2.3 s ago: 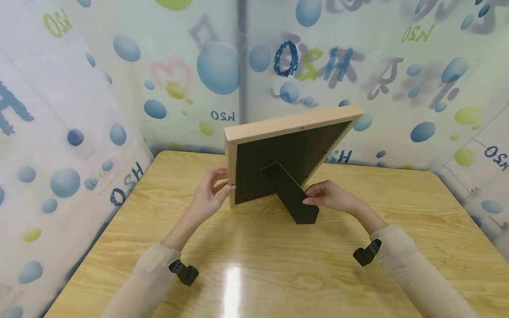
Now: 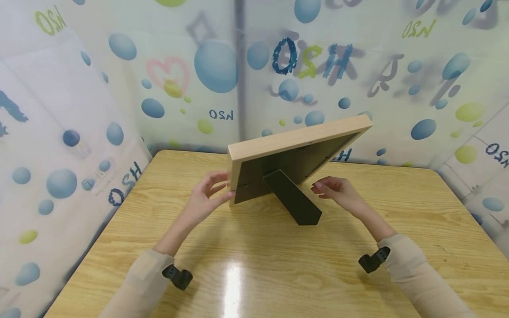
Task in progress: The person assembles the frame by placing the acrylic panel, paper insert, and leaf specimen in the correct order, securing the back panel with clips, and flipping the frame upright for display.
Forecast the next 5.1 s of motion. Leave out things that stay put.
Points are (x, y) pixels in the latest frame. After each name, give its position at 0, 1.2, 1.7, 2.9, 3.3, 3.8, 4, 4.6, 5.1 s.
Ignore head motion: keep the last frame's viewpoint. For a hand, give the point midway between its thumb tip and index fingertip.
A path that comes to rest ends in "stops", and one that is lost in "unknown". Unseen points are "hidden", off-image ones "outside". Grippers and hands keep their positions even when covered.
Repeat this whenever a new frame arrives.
wooden picture frame with leaves: (288, 163) (287, 161) (287, 161) (289, 159) (291, 157) (294, 155) (299, 157) (300, 155) (306, 152)
left hand: (227, 184) (227, 189) (229, 190) (240, 199) (245, 201) (256, 207) (261, 210) (274, 213) (285, 217)
right hand: (312, 186) (321, 147) (320, 145) (319, 137) (318, 133) (313, 129) (314, 128) (310, 168) (292, 177)

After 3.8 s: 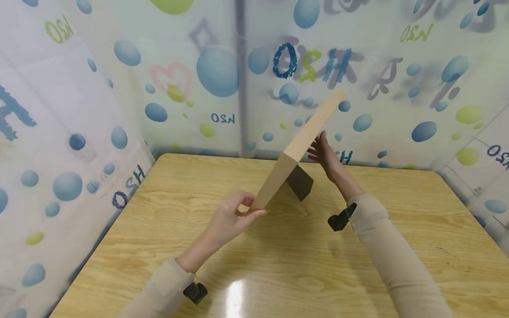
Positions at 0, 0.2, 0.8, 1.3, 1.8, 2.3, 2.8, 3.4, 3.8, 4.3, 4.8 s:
wooden picture frame with leaves: (294, 157) (299, 159) (300, 157) (306, 154) (302, 164) (302, 161) (297, 163) (290, 167) (287, 171) (287, 178) hidden
left hand: (257, 209) (262, 212) (275, 214) (286, 218) (255, 164) (259, 139) (248, 143) (239, 157) (237, 162) (238, 167) unknown
right hand: (313, 131) (314, 131) (309, 170) (292, 179) (312, 181) (328, 174) (336, 160) (334, 149) (329, 148) (327, 152) unknown

